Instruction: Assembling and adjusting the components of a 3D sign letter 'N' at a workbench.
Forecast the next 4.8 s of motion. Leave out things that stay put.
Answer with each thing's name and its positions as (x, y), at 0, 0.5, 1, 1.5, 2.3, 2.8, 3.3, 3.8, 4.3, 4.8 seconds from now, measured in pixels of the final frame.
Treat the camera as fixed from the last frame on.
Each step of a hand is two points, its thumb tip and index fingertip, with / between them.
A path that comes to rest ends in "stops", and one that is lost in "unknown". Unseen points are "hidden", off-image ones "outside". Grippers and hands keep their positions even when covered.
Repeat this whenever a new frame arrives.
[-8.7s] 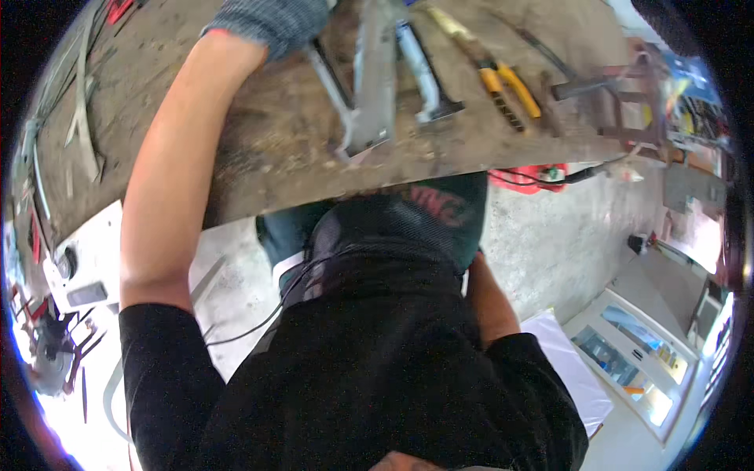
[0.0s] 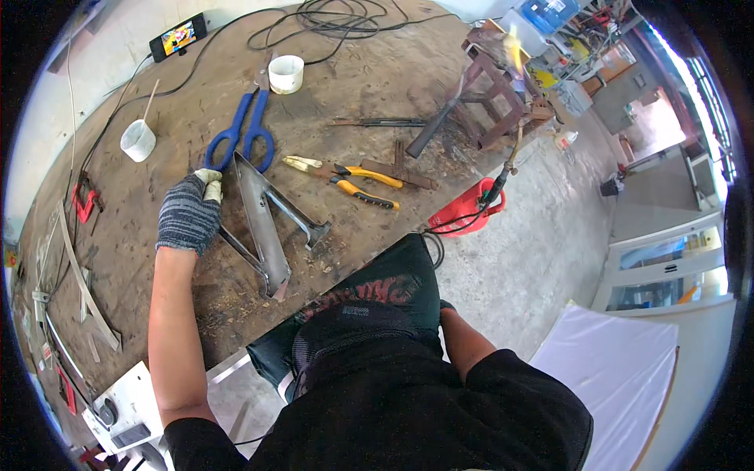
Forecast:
right hand: (420, 307)/(419, 311) (422, 309)/(423, 312) (421, 310)/(421, 312) (421, 310)/(422, 313) (420, 309)/(420, 311) (422, 304)/(420, 305) (452, 299)/(451, 300) (470, 202)/(475, 210) (438, 120)/(454, 127) (421, 102)/(434, 112)

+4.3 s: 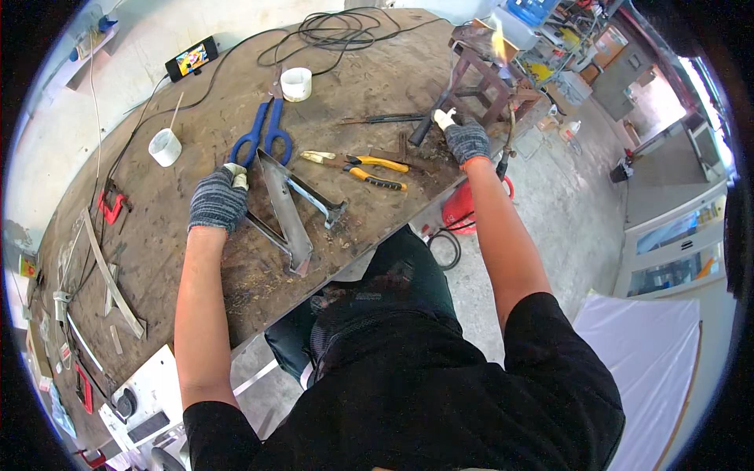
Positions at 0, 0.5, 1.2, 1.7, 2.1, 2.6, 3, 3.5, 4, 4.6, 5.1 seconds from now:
soldering iron with curved neck and dark handle: (438, 106) (433, 109) (433, 110) (444, 111) (438, 110) (450, 126) (409, 172) (393, 160) (388, 160) stops
right hand: (435, 114)/(452, 119) (419, 99)/(432, 108) (420, 103)/(430, 113) (442, 117)/(437, 103) (425, 99)/(446, 105) (474, 140)/(466, 137) (444, 157)/(434, 152) (418, 139)/(408, 136) (410, 144)/(402, 143) (409, 144)/(402, 140) (406, 138)/(402, 138)

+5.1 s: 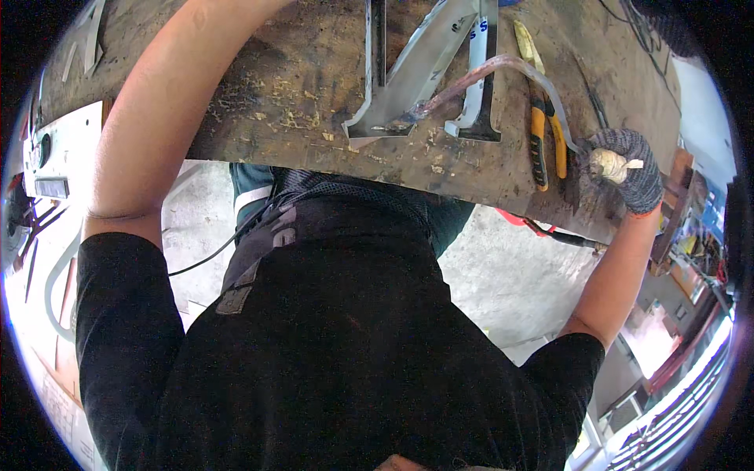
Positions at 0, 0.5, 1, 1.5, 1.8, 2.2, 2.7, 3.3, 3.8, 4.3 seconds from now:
metal 3D letter N: (422, 61) (425, 60) (424, 58) (428, 62) (432, 61) (425, 48) (408, 41) (408, 41) (416, 51) (407, 37)
soldering iron with curved neck and dark handle: (573, 146) (567, 146) (568, 145) (672, 165) (664, 227) (634, 235) (631, 153) (628, 167) (649, 198) (649, 198)
right hand: (594, 155)/(589, 145) (583, 152)/(581, 147) (585, 150)/(581, 144) (652, 206)/(650, 185) (649, 237)/(655, 219) (602, 232)/(611, 227) (636, 142)/(624, 134) (632, 150)/(632, 151) (535, 167)/(569, 163) (548, 104)/(565, 90)

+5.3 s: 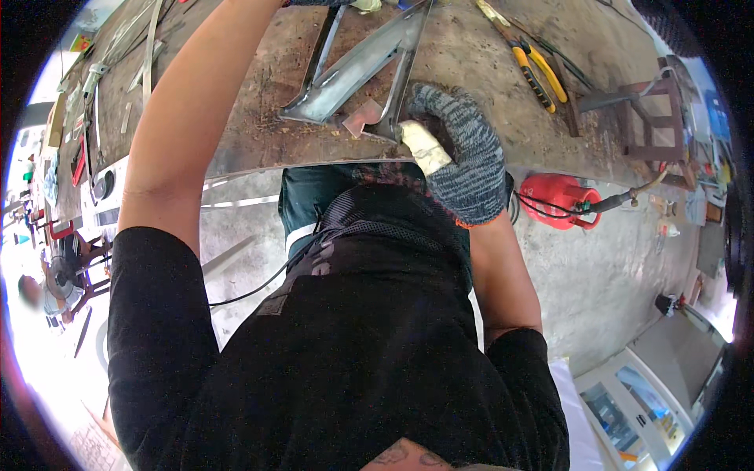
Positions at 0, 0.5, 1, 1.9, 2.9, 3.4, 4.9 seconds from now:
metal 3D letter N: (357, 68) (374, 90) (374, 91) (381, 89) stops
rusty flat file: (568, 100) (568, 100) (568, 100) (568, 100) (578, 104) (582, 106) (586, 27)
left hand: (373, 7)/outside (364, 29)/(374, 18) (373, 18)/(372, 7) outside outside outside outside
right hand: (409, 133)/(418, 106) (426, 134)/(435, 111) (432, 135)/(437, 112) (595, 66)/(602, 65) outside (622, 106)/(626, 102) (578, 59)/(577, 60)

